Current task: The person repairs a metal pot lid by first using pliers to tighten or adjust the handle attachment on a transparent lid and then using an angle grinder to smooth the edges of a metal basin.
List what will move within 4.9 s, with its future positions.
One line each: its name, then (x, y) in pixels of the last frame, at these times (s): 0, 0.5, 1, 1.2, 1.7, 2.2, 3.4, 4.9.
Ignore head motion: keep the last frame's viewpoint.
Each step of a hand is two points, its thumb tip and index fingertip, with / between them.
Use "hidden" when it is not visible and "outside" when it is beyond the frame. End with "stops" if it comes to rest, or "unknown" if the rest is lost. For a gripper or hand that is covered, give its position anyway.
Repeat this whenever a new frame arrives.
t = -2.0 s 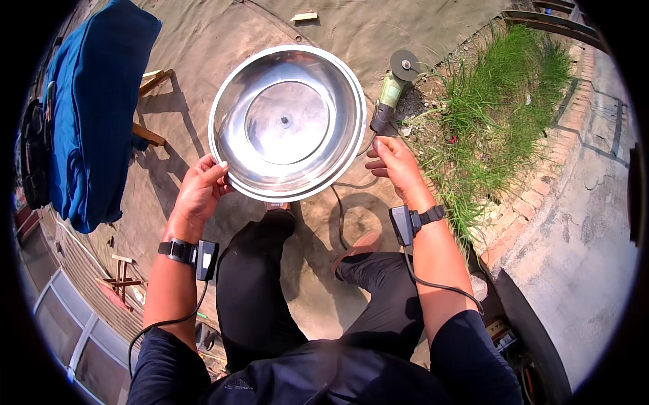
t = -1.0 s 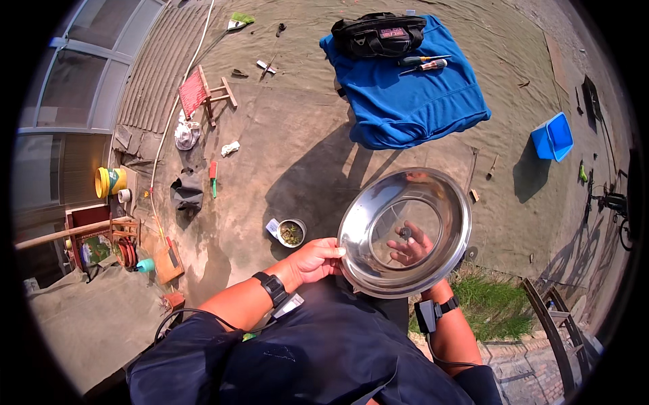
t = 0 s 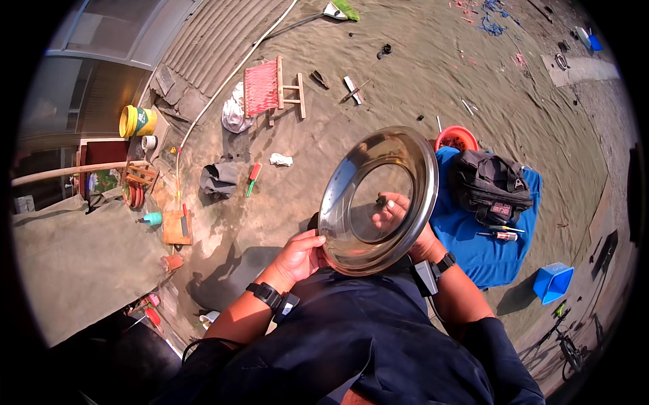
steel pot lid with glass center: (380, 201) (369, 109) (381, 68) (385, 54) (367, 54) (366, 71) (373, 37) (365, 24)
long flathead screwdriver with wooden handle: (353, 92) (353, 92) hidden hidden hidden hidden (357, 99) (333, 89)
left hand: (322, 236)/(334, 234) (304, 118)/(312, 123) (329, 56)/(335, 60) (338, 35)/(346, 40) (342, 28)/(348, 34) (347, 45)/(351, 50) (352, 20)/(355, 22) (339, 5)/(344, 8)
right hand: (389, 202)/(382, 194) (381, 116)/(374, 110) (388, 74)/(384, 73) (392, 60)/(387, 60) (375, 61)/(366, 58) (371, 78)/(365, 69) (349, 103)/(354, 108) (321, 86)/(322, 93)

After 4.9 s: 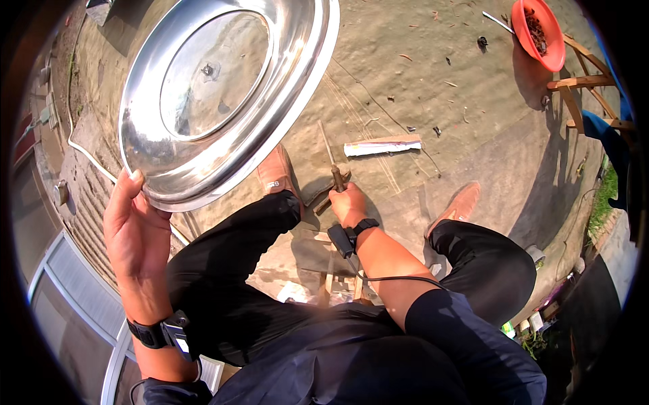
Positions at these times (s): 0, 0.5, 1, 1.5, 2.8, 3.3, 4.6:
steel pot lid with glass center: (215, 79) (213, 81) (270, 46) (540, 165) (591, 241) (592, 257) (541, 250)
rusty pliers: (327, 195) (328, 197) (351, 197) (507, 293) (580, 312) (582, 325) (497, 386)
long flathead screwdriver with wooden handle: (333, 165) (334, 161) (363, 150) (524, 245) (621, 215) (623, 230) (587, 233)
left hand: (132, 176)/(143, 151) (130, 180)/(144, 152) (170, 168)/(184, 138) (266, 238)/(276, 176) (456, 275)/(478, 226) (447, 297)/(483, 227) (446, 346)/(501, 202)
right hand: (329, 191)/(340, 191) (335, 190)/(345, 183) (359, 178)/(353, 166) (556, 204)/(553, 177) (605, 233)/(584, 215) (604, 238)/(585, 238) (571, 248)/(523, 230)

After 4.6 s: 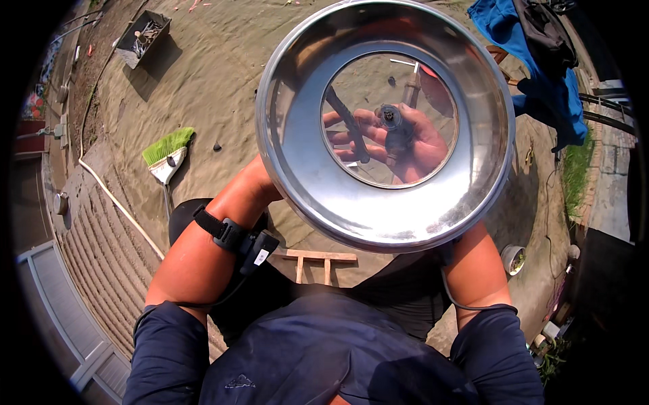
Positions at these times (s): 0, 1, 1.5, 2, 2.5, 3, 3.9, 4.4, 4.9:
steel pot lid with glass center: (388, 117) (371, 109) (377, 114) (441, 89) (509, 81) (516, 80) (490, 65) (480, 64) (475, 61)
rusty pliers: (345, 122) (304, 156) (293, 166) (322, 127) (376, 130) (367, 113) (351, 96) (346, 96) (346, 97)
long flathead screwdriver with wooden handle: (412, 91) (459, 66) (467, 71) (452, 55) (432, 38) (436, 39) (406, 50) stops
left hand: (335, 166)/(355, 111) (321, 145)/(325, 148) (301, 173)/(300, 178) (317, 161)/(328, 150) (332, 179)/(371, 134) (317, 156)/(343, 101) (298, 123)/(318, 76) (304, 123)/(313, 79) (303, 123)/(311, 80)
right hand: (408, 104)/(365, 110) (461, 106)/(446, 91) (457, 112)/(451, 88) (476, 103)/(459, 98) (471, 124)/(437, 106) (464, 107)/(445, 104) (451, 109)/(427, 104) (453, 111)/(435, 114) (445, 111)/(434, 100)

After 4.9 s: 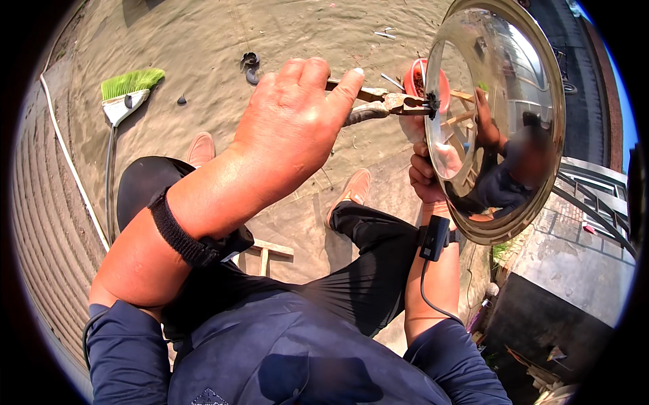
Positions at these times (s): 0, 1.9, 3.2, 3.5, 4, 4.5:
steel pot lid with glass center: (479, 114) (446, 100) (237, 149) (227, 163) stops
rusty pliers: (377, 103) (357, 106) (219, 150) (210, 165) stops
long flathead screwdriver with wooden handle: (423, 81) hidden (366, 186) (342, 196) (336, 197) (336, 193)
left hand: (321, 110)/(351, 72) (297, 117)/(314, 97) (173, 166)/(184, 129) (159, 172)/(172, 145) (165, 175)/(176, 137) (160, 175)/(174, 144)
right hand: (436, 144)/(428, 130) (425, 150)/(400, 132) (417, 223)/(415, 192) (391, 225)/(391, 197) (383, 222)/(381, 199) (383, 219)/(381, 197)

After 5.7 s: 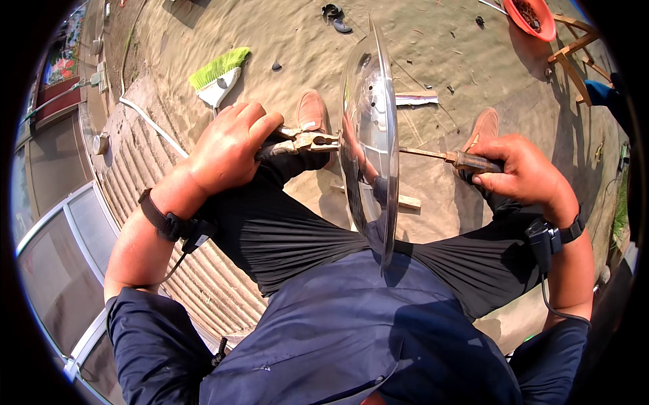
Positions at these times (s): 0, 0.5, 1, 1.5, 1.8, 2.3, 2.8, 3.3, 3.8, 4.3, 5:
steel pot lid with glass center: (367, 145) (405, 138) (410, 120) (411, 98) (410, 82) (397, 78) (395, 78) (397, 79) (399, 82) (365, 130) (346, 142)
rusty pliers: (296, 141) (311, 142) (313, 133) (314, 118) (318, 111) (315, 97) (313, 101) (319, 104) (322, 107) (299, 130) (288, 142)
long flathead screwdriver with wooden handle: (444, 156) (428, 144) (405, 131) (409, 109) (407, 98) (477, 135) (479, 138) (482, 139) (483, 138) (447, 132) (437, 147)
left hand: (253, 145)/(279, 122) (272, 142)/(287, 121) (273, 141)/(288, 119) (270, 127)/(288, 102) (277, 123)/(287, 97) (280, 111)/(281, 78) (276, 110)/(277, 93) (280, 116)/(281, 99) (284, 120)/(285, 104) (265, 131)/(278, 108) (258, 139)/(278, 114)
right hand: (481, 182)/(470, 163) (488, 178)/(478, 160) (491, 171)/(481, 153) (491, 166)/(479, 148) (488, 161)/(475, 143) (483, 158)/(475, 145) (482, 160)/(472, 141) (483, 160)/(474, 147) (488, 156)/(479, 145) (497, 162)/(492, 141) (489, 174)/(481, 159)

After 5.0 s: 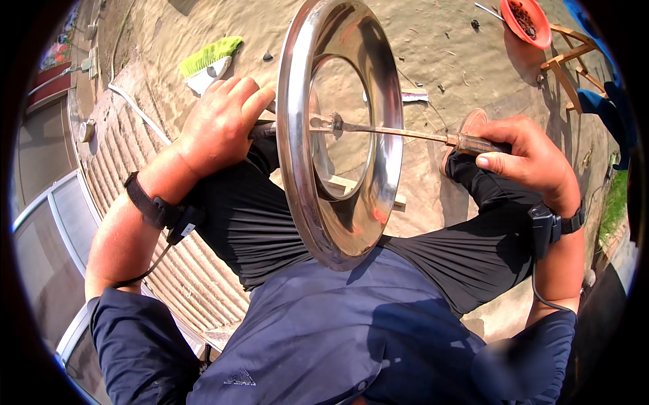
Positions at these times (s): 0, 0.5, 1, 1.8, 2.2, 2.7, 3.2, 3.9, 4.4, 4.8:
steel pot lid with glass center: (339, 128) (334, 115) (332, 113) (333, 112) (333, 112) (338, 125) (341, 129) (338, 115) (341, 111) (341, 109)
rusty pliers: (279, 126) (307, 113) (306, 112) (310, 111) (310, 111) (277, 120) (280, 125) (300, 109) stops
long flathead screwdriver with wooden handle: (431, 137) (434, 126) (432, 125) (431, 126) (431, 126) (425, 136) (421, 140) (449, 64) (449, 45) (451, 44)
left hand: (249, 121)/(271, 96) (254, 114)/(267, 93) (252, 113)/(265, 90) (245, 118)/(258, 99) (245, 119)/(260, 97) (247, 120)/(267, 99) (247, 127)/(268, 107) (288, 112)/(292, 78) (279, 102)/(281, 73) (277, 102)/(279, 76)
right hand: (482, 164)/(474, 151) (486, 159)/(477, 143) (485, 158)/(474, 145) (483, 157)/(472, 147) (484, 157)/(473, 147) (470, 168)/(464, 153) (468, 168)/(461, 152) (475, 117)/(468, 111) (451, 102)/(456, 89) (454, 99)/(458, 85)

